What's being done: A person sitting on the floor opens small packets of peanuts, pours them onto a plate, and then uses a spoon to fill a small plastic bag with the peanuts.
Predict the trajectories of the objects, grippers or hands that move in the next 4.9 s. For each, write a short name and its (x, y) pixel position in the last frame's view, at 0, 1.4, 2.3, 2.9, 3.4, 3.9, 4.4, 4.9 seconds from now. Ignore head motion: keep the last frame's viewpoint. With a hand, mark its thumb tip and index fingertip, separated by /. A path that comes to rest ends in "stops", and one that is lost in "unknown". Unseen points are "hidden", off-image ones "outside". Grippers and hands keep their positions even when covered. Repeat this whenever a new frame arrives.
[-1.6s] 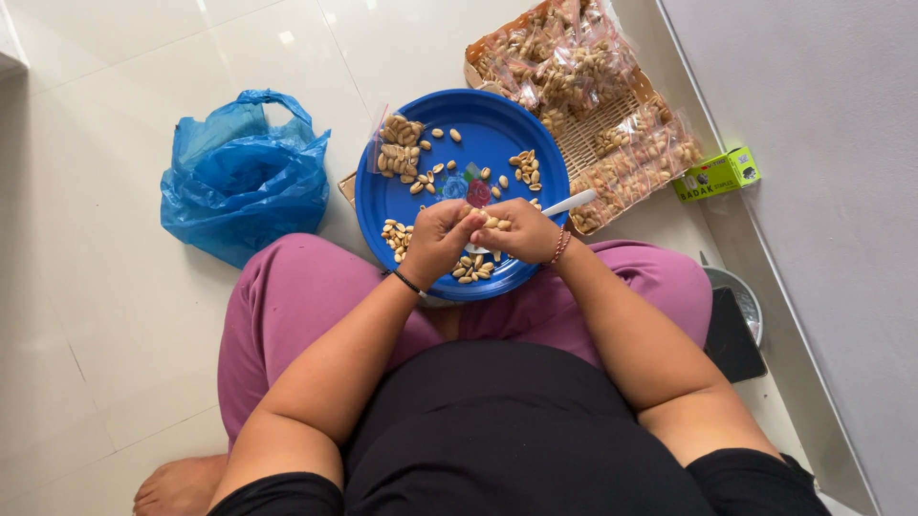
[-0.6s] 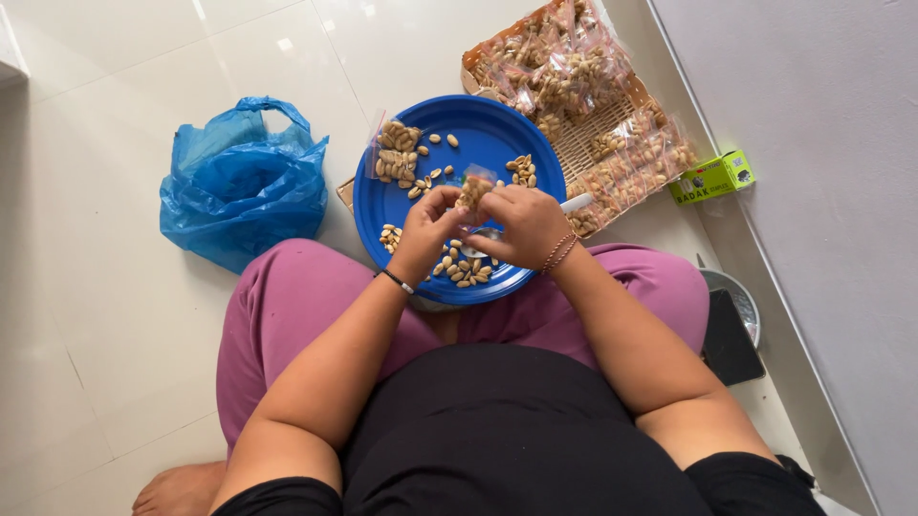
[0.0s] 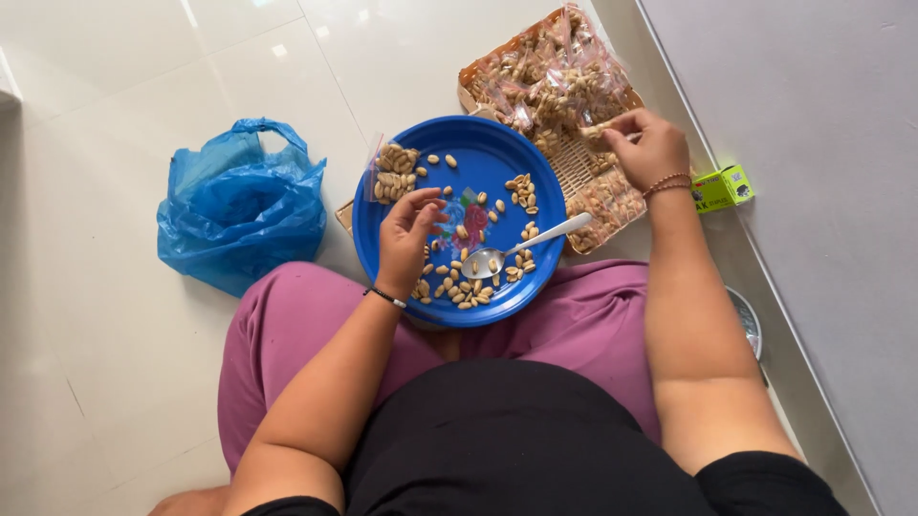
small clear peanut packet: (392, 185) (392, 185) (450, 233) (457, 232) (462, 236) (461, 231) stops
left hand: (432, 205)/(437, 189) (361, 186)/(359, 184) (449, 233)/(448, 229) (451, 224)/(452, 226) (454, 233)/(455, 239) (455, 239)/(448, 218) (473, 240)/(461, 225) (464, 239)/(461, 215)
right hand: (606, 132)/(612, 128) (612, 142)/(615, 138) (442, 254)/(451, 242) (460, 225)/(462, 229) (459, 233)/(472, 235) (474, 226)/(456, 215) (471, 224)/(457, 229) (483, 219)/(460, 224)

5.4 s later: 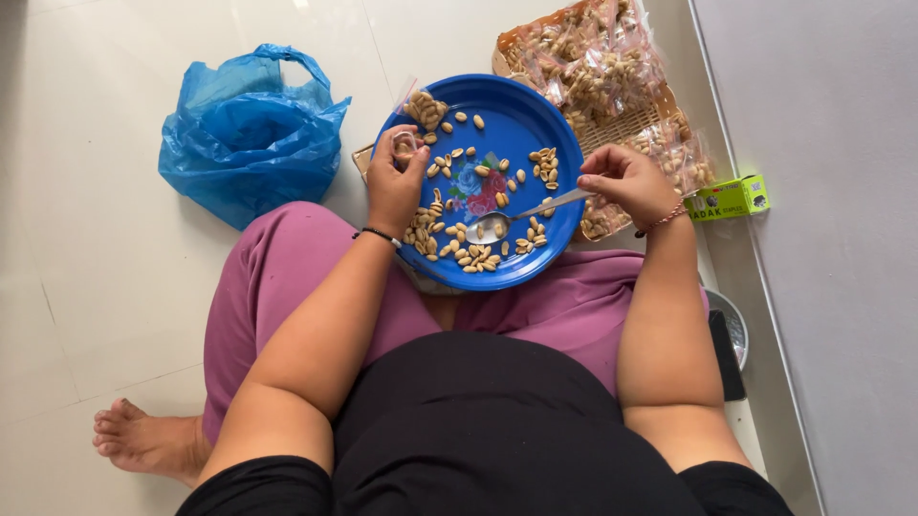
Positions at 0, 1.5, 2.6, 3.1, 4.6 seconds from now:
small clear peanut packet: (406, 148) (440, 167) (459, 184) (429, 165) (462, 178)
metal spoon: (531, 211) (530, 183) (534, 178) (556, 155) (555, 159)
left hand: (421, 149)/(414, 128) (461, 171)/(452, 143) (480, 192)/(471, 161) (448, 166)/(439, 143) (478, 191)/(468, 159)
right hand: (579, 182)/(583, 168) (574, 147)/(547, 164) (571, 170)/(550, 174) (601, 139)/(575, 152) (613, 140)/(578, 153)

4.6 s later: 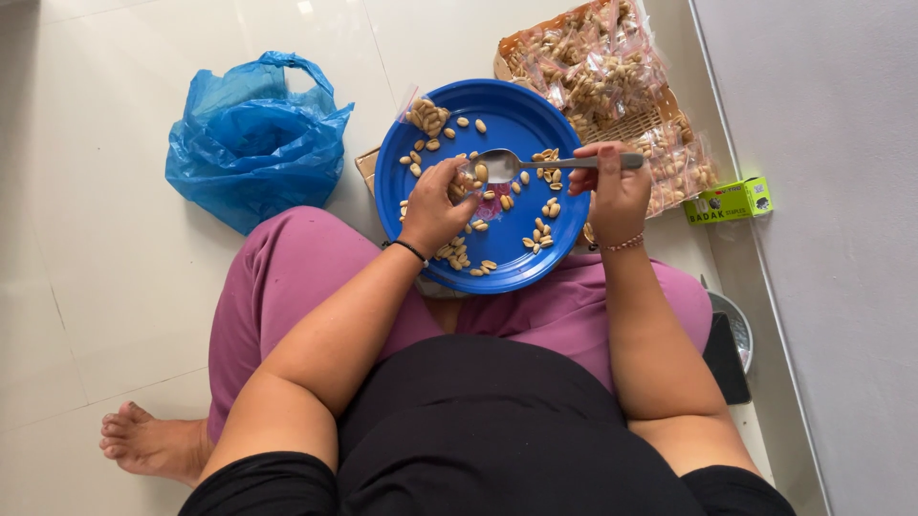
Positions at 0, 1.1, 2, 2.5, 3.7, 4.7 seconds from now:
small clear peanut packet: (463, 182) (462, 179) (469, 194) (468, 196) (480, 207) (496, 212)
metal spoon: (554, 163) (520, 224) (509, 238) (518, 246) (512, 266) (512, 266)
left hand: (479, 195)/(468, 163) (460, 174)/(471, 173) (482, 192)/(475, 195) (477, 201)/(481, 203) (499, 209)/(497, 198) (500, 205)/(501, 204)
right hand: (612, 143)/(577, 157) (552, 261)/(537, 246) (523, 276)/(520, 270) (530, 272)/(541, 275) (519, 223)/(516, 208) (507, 208)/(507, 206)

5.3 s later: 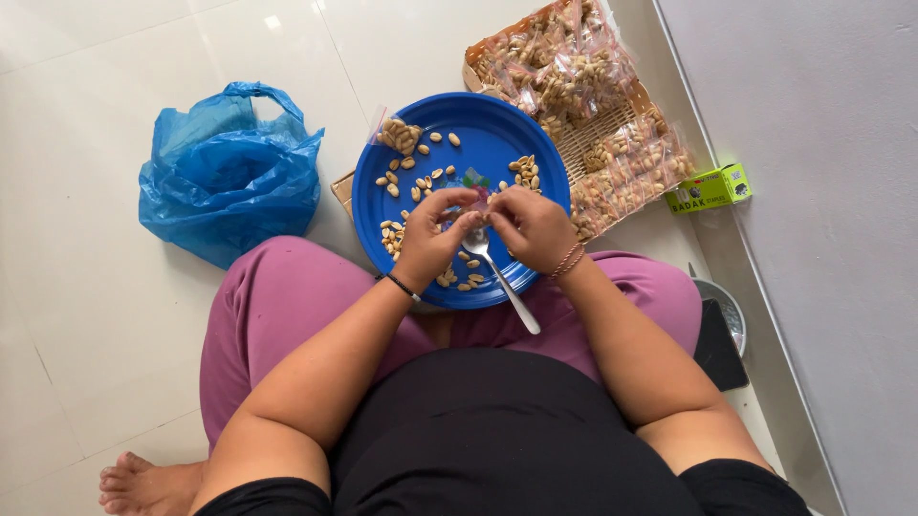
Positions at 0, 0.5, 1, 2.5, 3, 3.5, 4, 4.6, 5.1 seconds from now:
small clear peanut packet: (479, 215) (590, 148) (588, 158) hidden hidden hidden hidden hidden hidden
small clear peanut packet: (397, 135) (397, 135) (397, 135) (461, 214) (457, 213) (453, 210) (460, 223) (398, 183) (395, 180)
metal spoon: (501, 280) (501, 280) (501, 280) (501, 280) (501, 280) (501, 280) (501, 280) (490, 267) (506, 258)
left hand: (481, 211)/(478, 195) (355, 149)/(344, 128) (371, 135)/(371, 139) (461, 218)/(461, 217) (452, 215)/(438, 225) (447, 210)/(444, 221) (475, 240)/(472, 196) (414, 187)/(406, 174) (406, 182)/(395, 162)
right hand: (490, 211)/(490, 215) (602, 143)/(604, 145) (600, 142)/(608, 132) (465, 215)/(467, 227) (461, 215)/(473, 222) (464, 217)/(456, 223) (470, 217)/(459, 211) (495, 304)/(498, 266) (541, 268)/(520, 256)

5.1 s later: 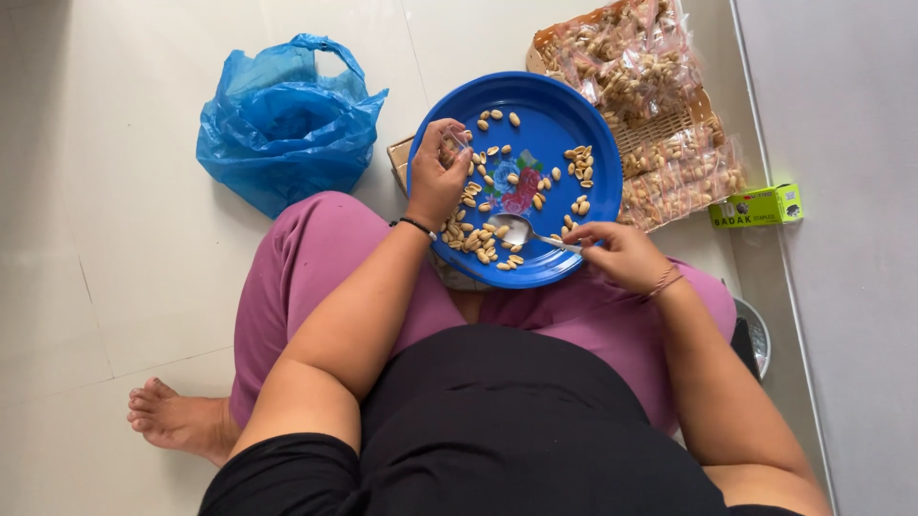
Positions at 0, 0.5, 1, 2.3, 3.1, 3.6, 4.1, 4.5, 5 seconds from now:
small clear peanut packet: (453, 148) (448, 148) (475, 162) (499, 181) (500, 180) (489, 174) (502, 179) (529, 213) (528, 205)
metal spoon: (551, 241) (570, 236) (539, 220) (591, 177) (595, 177) (590, 202) (584, 219) (619, 227) (619, 227)
left hand: (467, 150)/(461, 128) (467, 148)/(458, 131) (492, 154)/(488, 148) (509, 184)/(505, 170) (511, 187)/(507, 165) (508, 168)/(503, 161) (502, 166)/(505, 171) (535, 194)/(531, 187) (335, 164)/(307, 111)
right hand: (586, 255)/(566, 241) (618, 219)/(604, 220) (590, 208)/(567, 210) (656, 153)/(628, 168) (666, 156)/(636, 169) (642, 192)/(625, 193) (614, 228)/(618, 224) (529, 207)/(531, 190) (539, 191)/(540, 192)

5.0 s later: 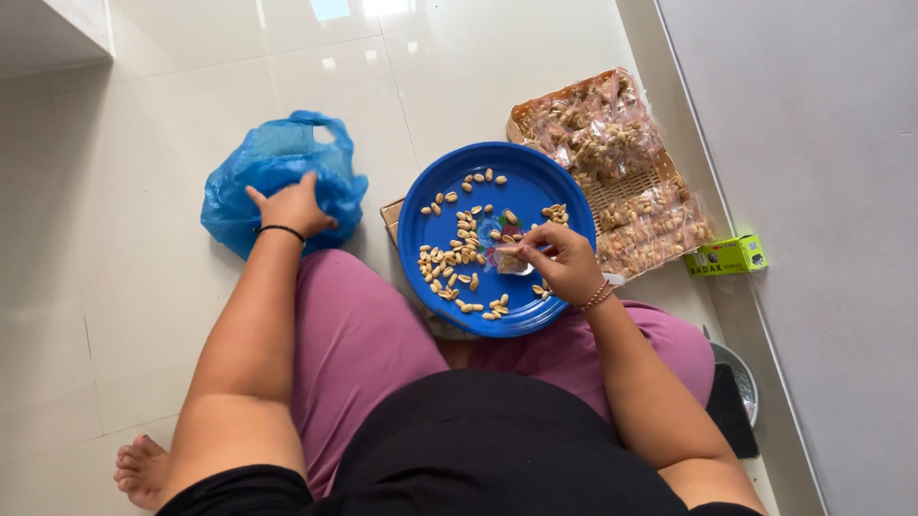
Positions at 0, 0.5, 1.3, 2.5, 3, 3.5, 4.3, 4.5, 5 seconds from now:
small clear peanut packet: (512, 258) (514, 259) (421, 255) (415, 221) (554, 229) (524, 230) (540, 197) (525, 204) (529, 220)
blue plastic carrier bag: (283, 183) (297, 188) (334, 166) (325, 193) (318, 187) stops
left hand: (336, 223)/(313, 177) (277, 204)/(185, 179) (261, 204)/(240, 143) (221, 201)/(227, 184) (330, 208)/(290, 175) (505, 246)/(489, 190) (543, 215)/(541, 195) (534, 206)/(539, 192) (533, 208)/(536, 199)
right hand: (522, 245)/(522, 247) (524, 246)/(524, 247) (404, 228)/(381, 216) (401, 199)/(370, 191) (562, 210)/(560, 208) (546, 216)/(545, 214) (531, 219)/(545, 213) (536, 227)/(540, 218) (532, 223)/(537, 212)

